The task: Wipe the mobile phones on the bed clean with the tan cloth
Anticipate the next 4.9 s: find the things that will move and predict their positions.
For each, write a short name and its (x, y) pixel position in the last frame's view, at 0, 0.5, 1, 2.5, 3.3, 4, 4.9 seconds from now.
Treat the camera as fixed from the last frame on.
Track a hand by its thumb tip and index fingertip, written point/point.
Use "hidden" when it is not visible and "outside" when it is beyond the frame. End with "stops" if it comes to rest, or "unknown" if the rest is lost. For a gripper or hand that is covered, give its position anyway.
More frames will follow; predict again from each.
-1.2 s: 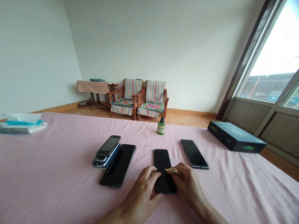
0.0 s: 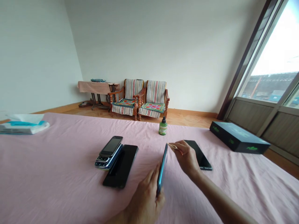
tan cleaning cloth: (173, 147) (165, 164) (168, 157) (165, 163) (174, 155) (174, 156) (164, 157)
left hand: (157, 192)/(164, 162) (157, 192)/(164, 163) (156, 191)/(164, 164) (151, 189)/(164, 172) (157, 173)/(157, 180) (157, 173)/(157, 179) (157, 173)/(159, 177)
right hand: (172, 147)/(167, 145) (169, 163)/(160, 157) (170, 161)/(161, 155) (170, 166)/(162, 156) (173, 152)/(175, 163) (176, 157)/(174, 163) (168, 162)/(159, 156)

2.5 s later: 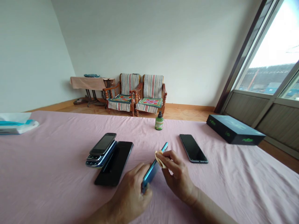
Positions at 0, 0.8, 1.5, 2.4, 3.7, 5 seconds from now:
tan cleaning cloth: (159, 159) (169, 151) (169, 152) (159, 153) (164, 150) (161, 151)
left hand: (145, 186)/(158, 169) (151, 170)/(151, 177) (151, 170)/(151, 176) stops
right hand: (165, 163)/(155, 153) (168, 147)/(170, 159) (171, 152)/(169, 158) (162, 158)/(153, 152) (167, 152)/(161, 151) (165, 156)/(158, 154)

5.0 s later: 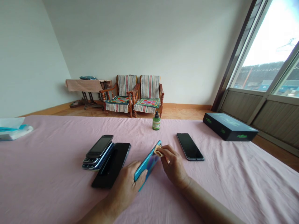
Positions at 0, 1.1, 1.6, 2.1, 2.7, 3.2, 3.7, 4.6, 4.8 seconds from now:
blue iridescent smartphone: (149, 163) (150, 163) (149, 163) (152, 164) (150, 165) (156, 171) (160, 170) (155, 154) (153, 165)
tan cleaning cloth: (158, 151) (165, 145) (161, 151) (167, 144) (168, 150) (173, 155) (172, 149) (146, 172) (159, 145)
left hand: (148, 170)/(149, 175) (148, 170)/(148, 177) (147, 169)/(147, 176) (149, 173)/(150, 177) (147, 163)/(144, 175) (152, 198)/(154, 160) (158, 193)/(161, 169) (150, 178)/(157, 169) (149, 178)/(157, 167)
right hand: (162, 156)/(155, 154) (164, 146)/(162, 148) (160, 152)/(158, 153) (168, 146)/(165, 149) (171, 152)/(170, 158) (171, 149)/(168, 151) (171, 147)/(168, 148) (151, 179)/(142, 170) (164, 152)/(155, 146)

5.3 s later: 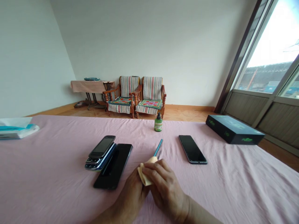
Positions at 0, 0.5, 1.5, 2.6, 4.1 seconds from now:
blue iridescent smartphone: (156, 154) (155, 164) (156, 153) (149, 158) (149, 157)
tan cleaning cloth: (146, 173) (163, 144) (149, 168) (159, 171) (154, 173)
left hand: (151, 178)/(157, 168) (151, 177)/(159, 165) (150, 184)/(158, 167) (144, 168)/(148, 160) (145, 169)/(149, 163)
right hand: (151, 178)/(141, 167) (167, 149)/(160, 141) (154, 180)/(143, 164) (166, 179)/(154, 167) (162, 186)/(150, 172)

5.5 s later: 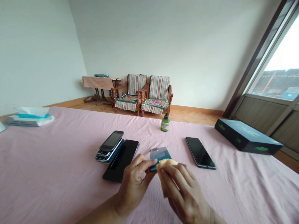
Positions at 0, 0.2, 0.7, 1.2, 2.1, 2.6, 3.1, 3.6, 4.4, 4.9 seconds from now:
blue iridescent smartphone: (160, 156) (160, 156) (159, 156) (160, 162) (164, 180) stops
tan cleaning cloth: (164, 170) (158, 171) (164, 168) (176, 171) (165, 165) (164, 162) (163, 158) (159, 153) (159, 154) (157, 155)
left hand: (155, 168)/(160, 163) (154, 168)/(159, 162) (154, 167)/(158, 161) (157, 173)/(162, 167) (165, 210)/(167, 182) (165, 214)/(167, 182) (165, 215)/(168, 182) (165, 214)/(166, 184) stops
right hand: (166, 185)/(156, 173) (165, 187)/(155, 178) (170, 182)/(159, 171) (175, 171)/(170, 166) (169, 170)/(162, 169) (166, 167)/(160, 164) (168, 163)/(165, 167) (163, 155)/(157, 157) (162, 157)/(156, 156) (162, 160)/(156, 156)

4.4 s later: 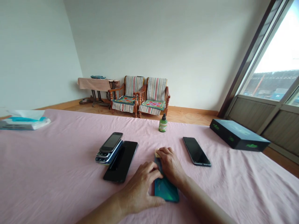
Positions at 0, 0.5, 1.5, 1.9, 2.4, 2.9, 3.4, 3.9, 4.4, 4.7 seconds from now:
blue iridescent smartphone: (164, 180) (164, 179) (164, 176) (165, 175) (163, 176) (164, 175) (161, 178) (160, 178) (160, 181) (164, 167)
tan cleaning cloth: (157, 154) (156, 154) (162, 153) (164, 152) (166, 165) (168, 193) (157, 160) (157, 164) (155, 169) (158, 194)
left hand: (164, 208)/(166, 181) (164, 207)/(166, 180) (164, 208)/(164, 181) (161, 206)/(164, 181) (161, 207)/(162, 172) (162, 208)/(158, 164) (162, 204)/(159, 167) (162, 206)/(159, 165) (160, 207)/(158, 160) (160, 211)/(160, 163)
right hand: (160, 156)/(155, 156) (161, 159)/(154, 156) (168, 158)/(162, 156) (170, 158)/(164, 158) (172, 170)/(164, 167) (177, 201)/(162, 187) (163, 167)/(155, 164) (162, 170)/(155, 170) (162, 173)/(154, 178) (167, 195)/(158, 213)

